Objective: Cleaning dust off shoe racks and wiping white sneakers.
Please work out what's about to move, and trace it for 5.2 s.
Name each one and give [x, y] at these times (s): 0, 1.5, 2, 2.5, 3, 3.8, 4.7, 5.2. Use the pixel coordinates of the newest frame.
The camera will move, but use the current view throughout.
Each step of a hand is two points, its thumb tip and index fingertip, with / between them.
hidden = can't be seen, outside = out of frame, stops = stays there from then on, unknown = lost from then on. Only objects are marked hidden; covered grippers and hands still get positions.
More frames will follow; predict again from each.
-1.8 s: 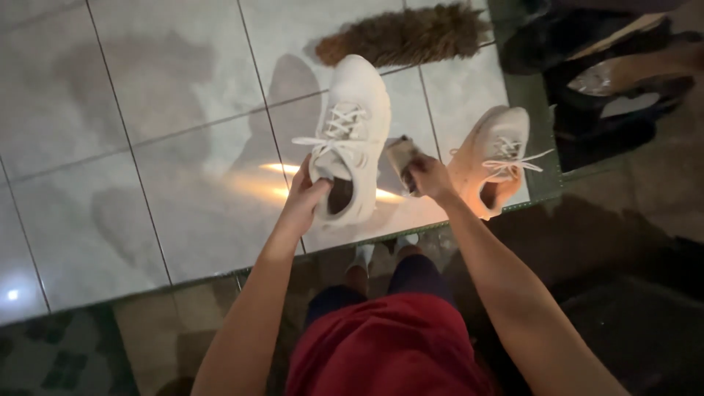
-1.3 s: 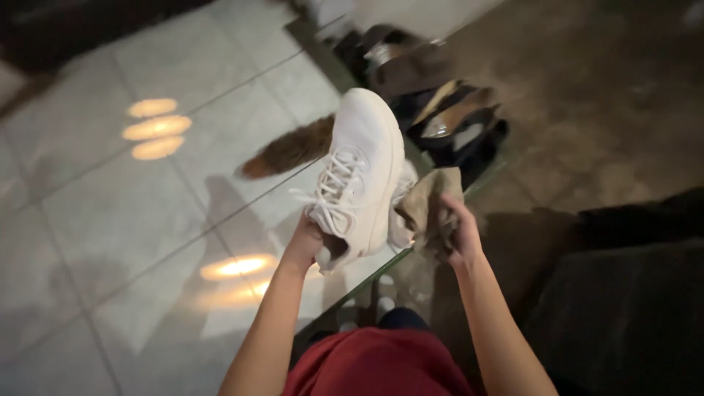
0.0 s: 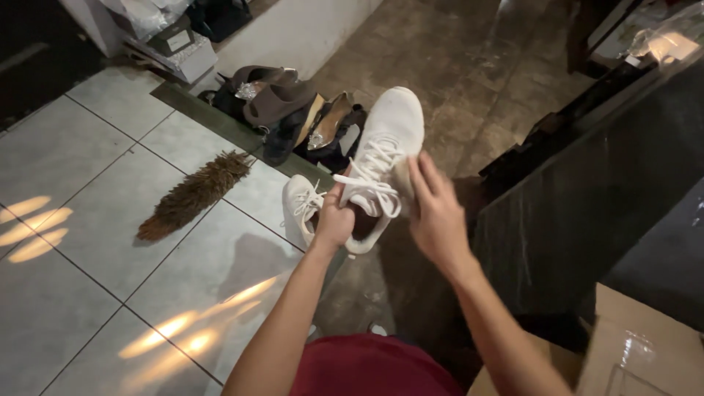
white sneaker: [380, 167] [345, 173] [317, 163] [334, 171] [349, 174] [320, 199] [320, 185] [323, 184]
gray-brown cleaning cloth: [406, 185] [396, 166] [409, 235] [401, 233] [394, 234] [387, 146] [366, 175] [355, 161]
left hand: [354, 208]/[356, 167] [315, 186]/[335, 183] [295, 180]/[319, 173] [309, 196]/[311, 161] [338, 226]/[303, 164] [311, 176]/[302, 142] [312, 161]/[297, 127] [315, 152]/[296, 127]
right hand: [419, 211]/[411, 160] [386, 168]/[358, 134] [404, 235]/[396, 211] [407, 222]/[401, 214] [371, 224]/[371, 221] [358, 144]/[351, 109] [339, 173]/[321, 154] [331, 172]/[309, 142]

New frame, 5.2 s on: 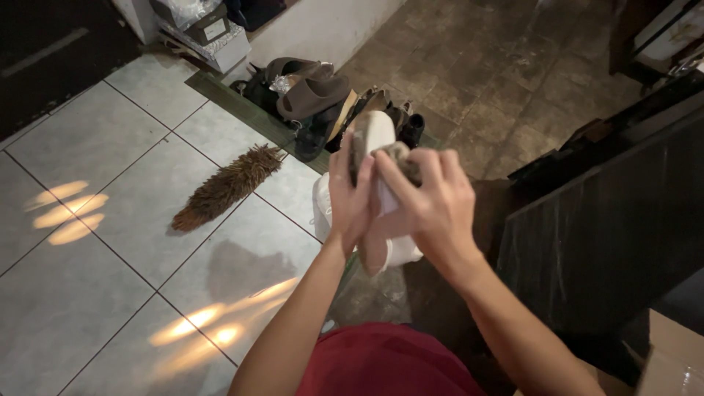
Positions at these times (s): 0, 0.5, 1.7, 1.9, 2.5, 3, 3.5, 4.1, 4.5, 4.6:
white sneaker: [380, 192] [357, 174] [261, 222] [301, 199] [383, 191] [430, 210] [470, 143] [548, 51] outside outside
white sneaker: [322, 207] [322, 207] [322, 207] [322, 207] [322, 207] [341, 211] [421, 102] outside outside outside
gray-brown cleaning cloth: [400, 165] [411, 198] [282, 264] [282, 264] [282, 264] [282, 264] [282, 264] hidden hidden hidden
left hand: [375, 160]/[353, 131] [296, 134]/[316, 125] [207, 202]/[247, 181] [262, 173]/[249, 161] [325, 252]/[315, 231] [344, 237]/[332, 237] [395, 149]/[390, 141] [509, 47]/[502, 42] outside outside
right hand: [397, 185]/[380, 154] [415, 252]/[378, 236] [295, 249]/[286, 216] [322, 230]/[313, 225] [392, 188]/[369, 181] [437, 234]/[429, 228] [485, 163]/[472, 158] [543, 78]/[544, 65] [562, 4]/outside outside

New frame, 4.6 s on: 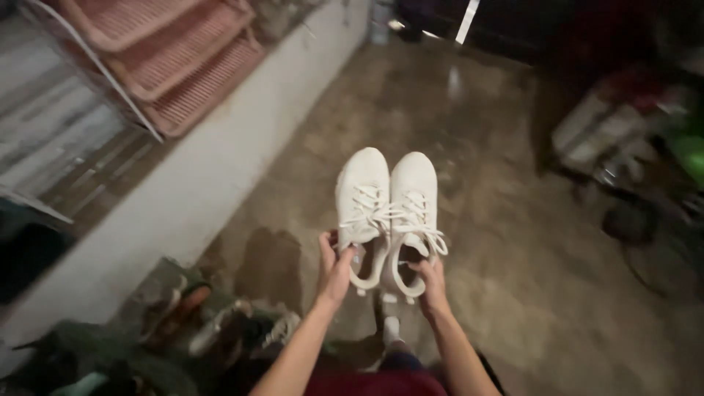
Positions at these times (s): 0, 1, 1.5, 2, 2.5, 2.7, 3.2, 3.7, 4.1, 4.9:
white sneaker: [414, 220] outside outside outside outside outside outside outside outside hidden
white sneaker: [363, 215] outside outside outside outside outside outside outside outside hidden
left hand: [354, 248]/[344, 234] [221, 15]/[203, 14] outside outside outside outside outside outside outside [273, 192]/[269, 199]
right hand: [415, 266]/[415, 238] [265, 8]/[252, 4] outside outside outside outside outside outside outside [240, 168]/[235, 175]

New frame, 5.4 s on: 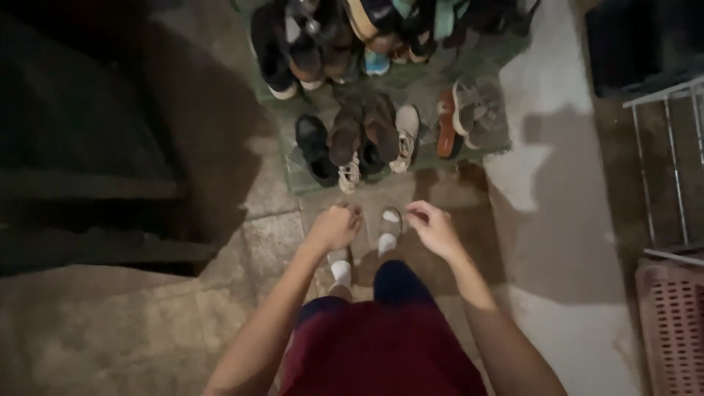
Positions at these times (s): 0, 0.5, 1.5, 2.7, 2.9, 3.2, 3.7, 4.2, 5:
beige sneaker with tan sole: [349, 173] [349, 173] [349, 171] [269, 91] [190, 48] outside outside outside outside
beige sneaker with tan sole: [405, 137] [405, 137] [418, 153] [331, 80] [255, 38] outside outside outside outside
left hand: [358, 219]/[356, 212] [381, 186]/[377, 186] [357, 192]/[351, 179] [306, 155]/[284, 134] [231, 130]/[206, 107] [100, 69]/[83, 50] outside outside outside
right hand: [410, 215]/[409, 207] [416, 192]/[415, 188] [413, 172]/[426, 171] [343, 140]/[352, 115] [270, 113]/[282, 90] [149, 58]/[164, 40] outside outside outside

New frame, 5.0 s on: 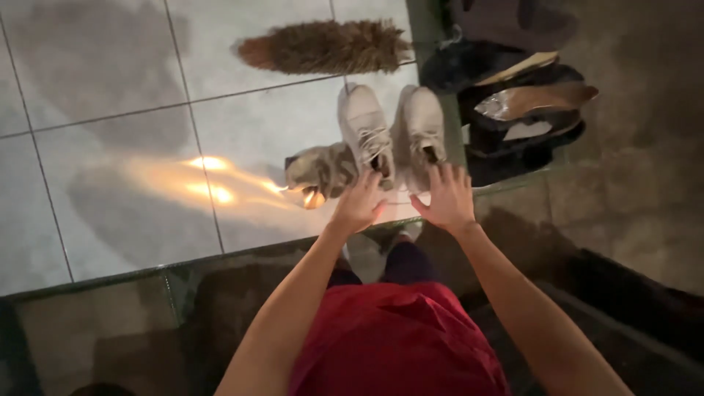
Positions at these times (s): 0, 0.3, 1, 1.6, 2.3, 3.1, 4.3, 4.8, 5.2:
gray-brown cleaning cloth: [321, 171] [321, 171] [438, 160] [474, 194] [513, 227] [668, 313] outside [584, 323] [633, 295]
beige sneaker with tan sole: [367, 134] [367, 134] [372, 137] [380, 143] [470, 174] [584, 239] [573, 226] [536, 183] [550, 190]
left hand: [382, 203]/[378, 178] [300, 205]/[292, 191] [372, 169]/[354, 160] [370, 170]/[373, 161] [421, 218]/[454, 153] [618, 308]/[642, 207] [610, 282]/[648, 187] [582, 214]/[580, 144] [588, 235]/[600, 156]
right hand: [414, 201]/[430, 171] [321, 192]/[320, 163] [463, 162]/[455, 151] [503, 188]/[492, 170] [520, 236]/[522, 221] outside outside [567, 358]/[585, 335] [608, 321]/[670, 300]

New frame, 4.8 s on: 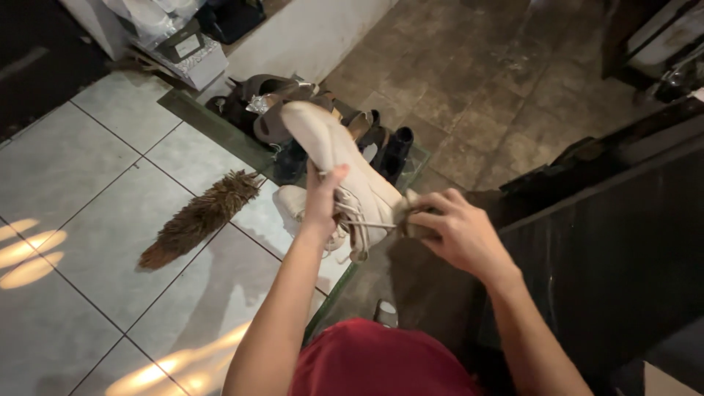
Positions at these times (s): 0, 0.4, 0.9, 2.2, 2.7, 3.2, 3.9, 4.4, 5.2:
gray-brown cleaning cloth: [416, 215] [388, 180] [445, 194] [454, 223] [480, 203] [436, 219] [451, 233] [428, 242] [400, 198]
beige sneaker with tan sole: [347, 176] [354, 173] [331, 180] [402, 215] [413, 211] [395, 201] [393, 220] [385, 198] [383, 218]
left hand: [348, 169]/[330, 143] [361, 175]/[342, 141] [307, 175]/[321, 179] [372, 206]/[392, 190] [425, 229]/[405, 164] [412, 202]/[382, 162] [351, 187]/[378, 176] [361, 180]/[371, 162] [382, 218]/[370, 172]
right hand: [426, 240]/[411, 219] [393, 200]/[379, 167] [455, 204]/[450, 166] [457, 206]/[452, 190] [487, 179]/[495, 162] [430, 224]/[433, 195] [444, 232]/[439, 211] [419, 243]/[418, 220] [402, 201]/[391, 171]

